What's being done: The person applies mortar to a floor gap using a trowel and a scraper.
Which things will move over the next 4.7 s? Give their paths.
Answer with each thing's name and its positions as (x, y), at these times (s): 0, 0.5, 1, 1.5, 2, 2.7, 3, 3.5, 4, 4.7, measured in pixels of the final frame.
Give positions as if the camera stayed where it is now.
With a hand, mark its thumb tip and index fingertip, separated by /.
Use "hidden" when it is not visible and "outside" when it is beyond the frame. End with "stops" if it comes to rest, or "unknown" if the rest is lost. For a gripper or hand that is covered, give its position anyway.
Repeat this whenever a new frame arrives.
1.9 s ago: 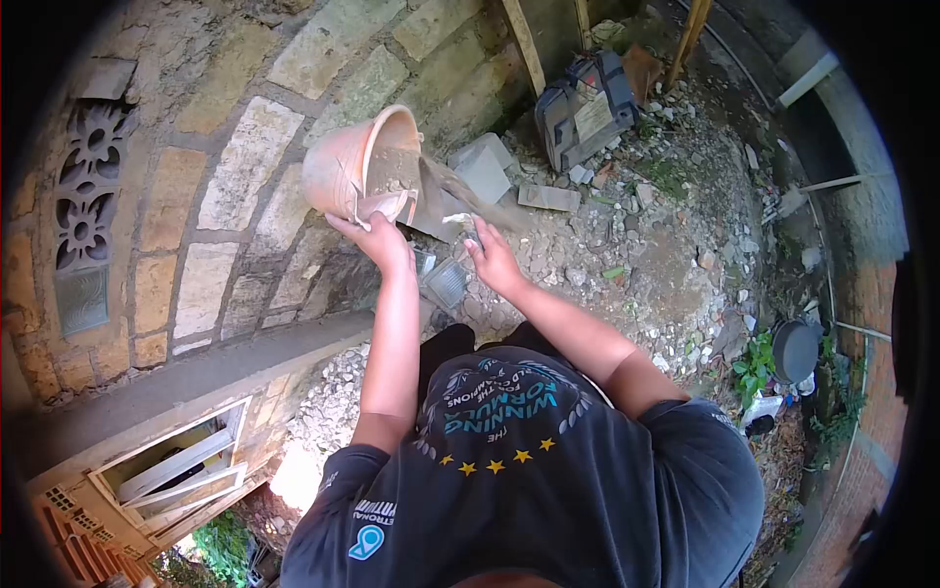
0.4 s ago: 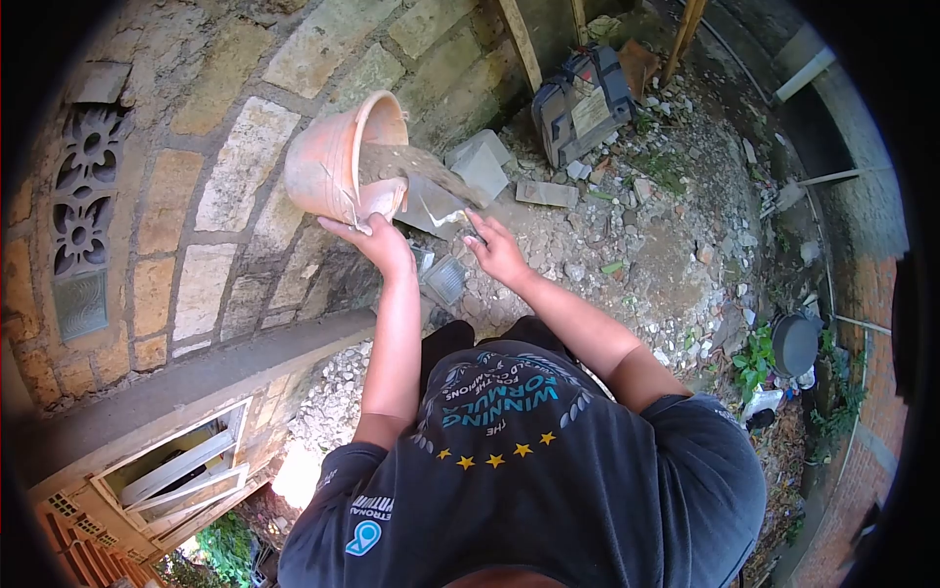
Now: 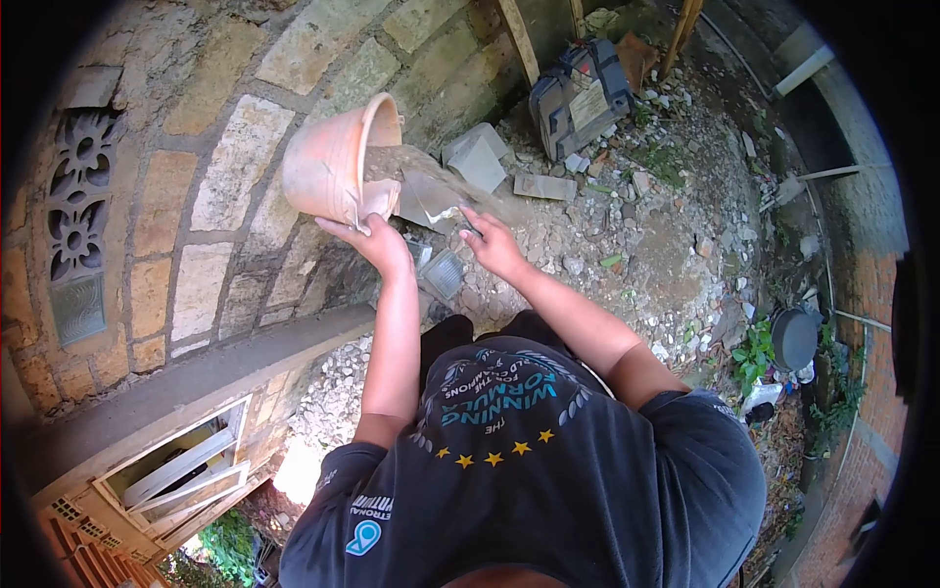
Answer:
orange plastic bucket: (344, 162) (336, 159) (336, 159) (333, 156) (337, 154) (334, 151) (331, 145) (349, 148) (344, 150) (366, 163)
pointed trowel with black and yellow handle: (441, 215) (438, 204) (433, 205) (426, 205) (426, 211) (420, 206) stops
left hand: (374, 219)/(325, 221) (367, 218)/(317, 217) (364, 221)/(310, 216) (361, 219)/(307, 213) (360, 205)/(308, 211) (351, 204)/(299, 208) (353, 201)/(296, 207) (354, 204)/(302, 209) (345, 208)/(302, 212) (357, 220)/(326, 202)
right hand: (464, 239)/(464, 210) (463, 230)/(464, 202) (459, 228)/(461, 197) (458, 228)/(459, 198) (454, 232)/(452, 204) (451, 230)/(455, 194) (447, 229)/(455, 191) (446, 231)/(451, 194) (448, 233)/(445, 198) (458, 221)/(453, 194)

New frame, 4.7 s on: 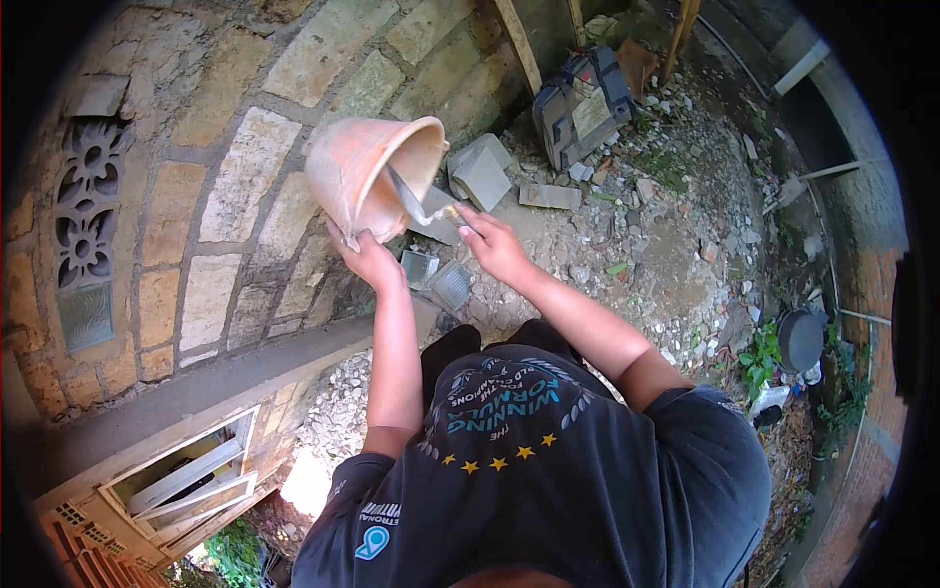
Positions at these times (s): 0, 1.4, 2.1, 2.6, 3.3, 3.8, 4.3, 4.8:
orange plastic bucket: (374, 175) (357, 175) (400, 239) (490, 265) (535, 284) (561, 297) (524, 290) (545, 305)
pointed trowel with black and yellow handle: (430, 215) (476, 229) (614, 331) (552, 276) (566, 285) (591, 304) (544, 321) (555, 343)
left hand: (366, 232)/(335, 214) (355, 231)/(322, 227) (388, 280)/(369, 267) (462, 293)/(458, 284) (498, 305)/(501, 290) (517, 301)/(527, 287) (478, 295)/(493, 285) (497, 298)/(512, 290)
right hand: (466, 232)/(460, 205) (514, 253)/(512, 222) (606, 330)/(616, 334) (579, 302)/(580, 282) (574, 324)/(580, 303) (585, 336)/(590, 326) (538, 342)/(541, 335) (545, 368)/(553, 358)

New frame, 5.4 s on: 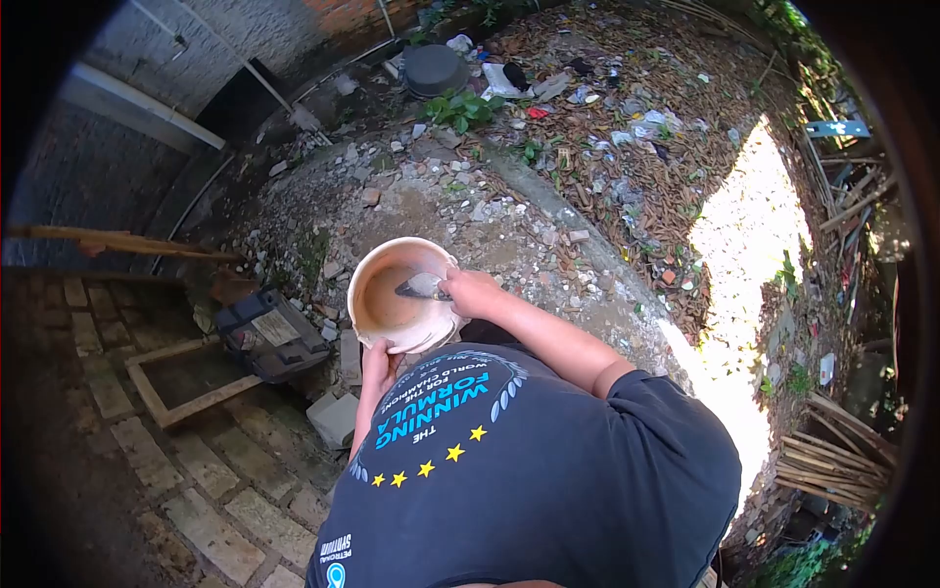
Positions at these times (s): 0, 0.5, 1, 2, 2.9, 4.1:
orange plastic bucket: (405, 295) (460, 237) (535, 228) (596, 227) (662, 256) (682, 229)
pointed trowel with black and yellow handle: (430, 288) (495, 236) (558, 241) (598, 245) (670, 278) (692, 249)
left hand: (390, 342)/(386, 327) (430, 270)/(429, 257) (496, 226)/(500, 226) (570, 198)/(579, 197) (643, 235)/(642, 237) (666, 211)/(664, 215)
right hand: (460, 300)/(451, 293) (509, 262)/(508, 251) (556, 272)/(563, 258) (575, 260)/(591, 261) (652, 296)/(662, 291) (680, 265)/(684, 261)

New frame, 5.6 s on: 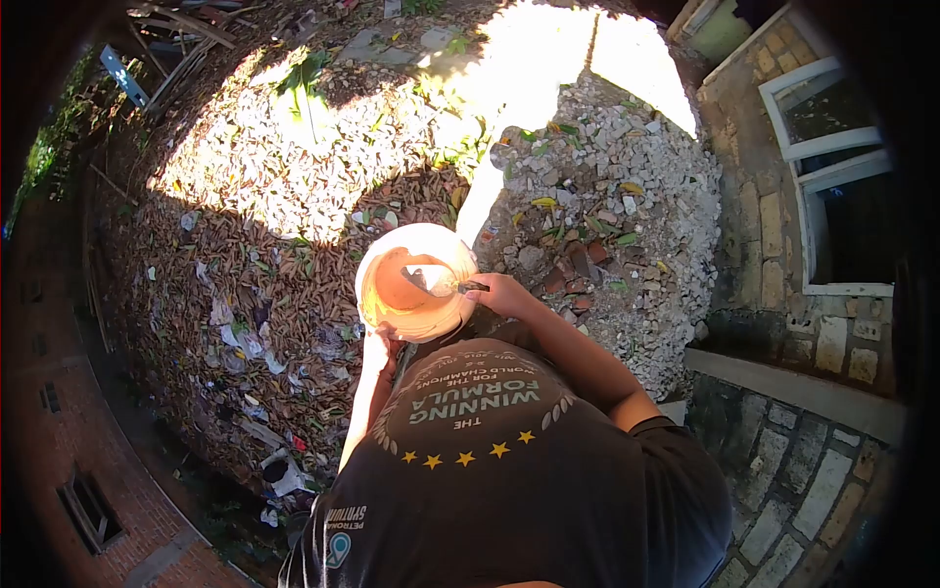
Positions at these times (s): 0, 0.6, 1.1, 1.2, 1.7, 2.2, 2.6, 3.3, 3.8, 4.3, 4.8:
orange plastic bucket: (416, 282) (429, 227) (451, 130) (461, 121) (516, 79) (519, 44) (518, 27) outside outside outside outside
pointed trowel with black and yellow handle: (445, 281) (452, 230) (471, 138) (486, 116) (537, 87) (537, 36) (539, 17) outside outside outside outside
left hand: (391, 329)/(388, 313) (392, 256)/(396, 245) (415, 147)/(419, 146) (426, 135)/(425, 131) (487, 80)/(494, 85) (488, 42)/(493, 52) (492, 29)/(498, 37) outside outside outside outside
right hand: (470, 297)/(469, 284) (472, 244)/(475, 233) (490, 152)/(491, 146) (507, 132)/(507, 126) (554, 103)/(553, 100) (553, 44)/(553, 45) (553, 26)/(556, 26) (567, 2)/(565, 1) outside outside outside

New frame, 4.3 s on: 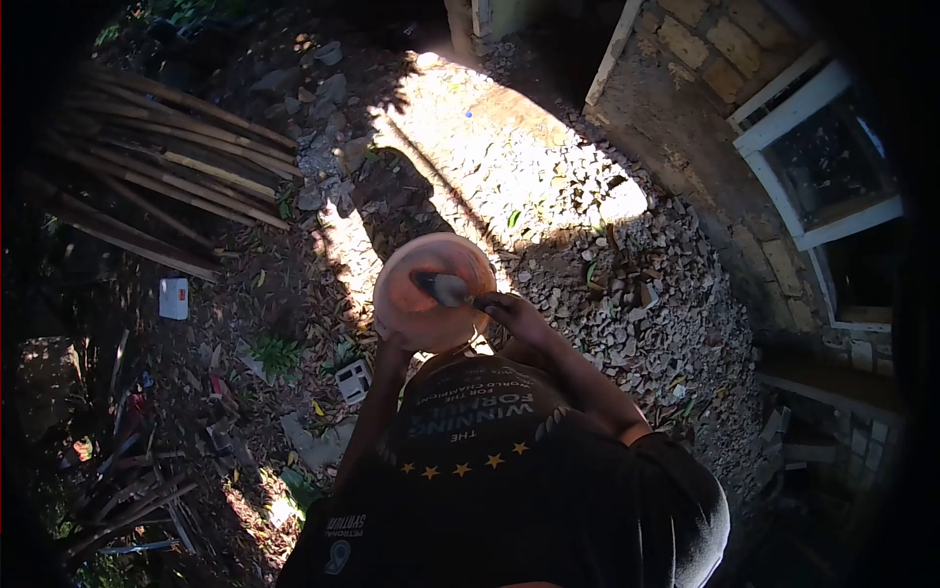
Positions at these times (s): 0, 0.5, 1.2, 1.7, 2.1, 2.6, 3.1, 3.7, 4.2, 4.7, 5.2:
orange plastic bucket: (433, 293) (409, 222) (469, 100) (493, 89) (505, 40) (517, 15) outside outside outside outside outside
pointed trowel with black and yellow handle: (458, 293) (436, 225) (495, 96) (515, 71) (515, 29) (523, 10) outside outside outside outside outside
left hand: (403, 324)/(407, 314) (372, 256)/(379, 242) (427, 108)/(434, 110) (452, 90)/(460, 96) (467, 38)/(470, 44) (485, 11)/(489, 17) outside outside outside outside outside
right hand: (489, 311)/(483, 301) (456, 245)/(458, 236) (506, 113)/(509, 115) (528, 86)/(530, 90) (526, 37)/(528, 43) (531, 16)/(536, 20) outside outside outside outside outside

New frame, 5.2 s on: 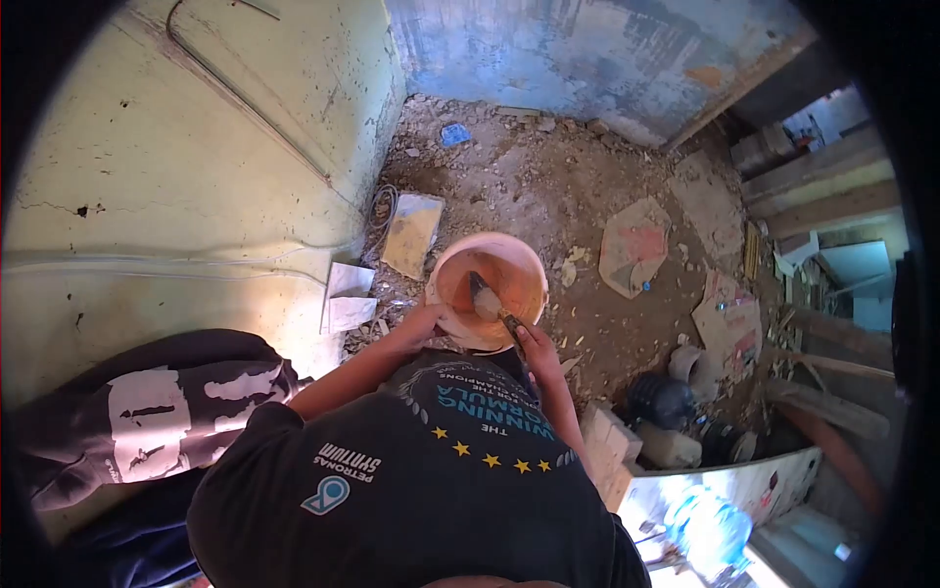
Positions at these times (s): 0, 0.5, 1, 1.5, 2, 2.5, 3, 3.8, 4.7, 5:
orange plastic bucket: (488, 291) (500, 202) (514, 123) (523, 70) (525, 42) (496, 74) (468, 127) (498, 134) (492, 124) (490, 116)
pointed trowel with black and yellow handle: (493, 306) (529, 210) (519, 135) (532, 83) (541, 47) (511, 78) (479, 131) (510, 137) (503, 128) (498, 120)
left hand: (445, 311)/(449, 296) (469, 223)/(469, 217) (482, 130)/(476, 124) (500, 67)/(495, 68) (501, 42)/(497, 44) (463, 66)/(464, 69) (445, 108)/(449, 111) (475, 119)/(474, 124) (470, 114)/(470, 115) (469, 108)/(465, 108)
right hand: (521, 327)/(515, 319) (558, 237)/(555, 229) (541, 144)/(549, 148) (554, 94)/(563, 98) (554, 62)/(554, 63) (524, 87)/(528, 94) (481, 146)/(486, 151) (514, 153)/(516, 155) (504, 141)/(509, 142) (502, 134)/(508, 131)

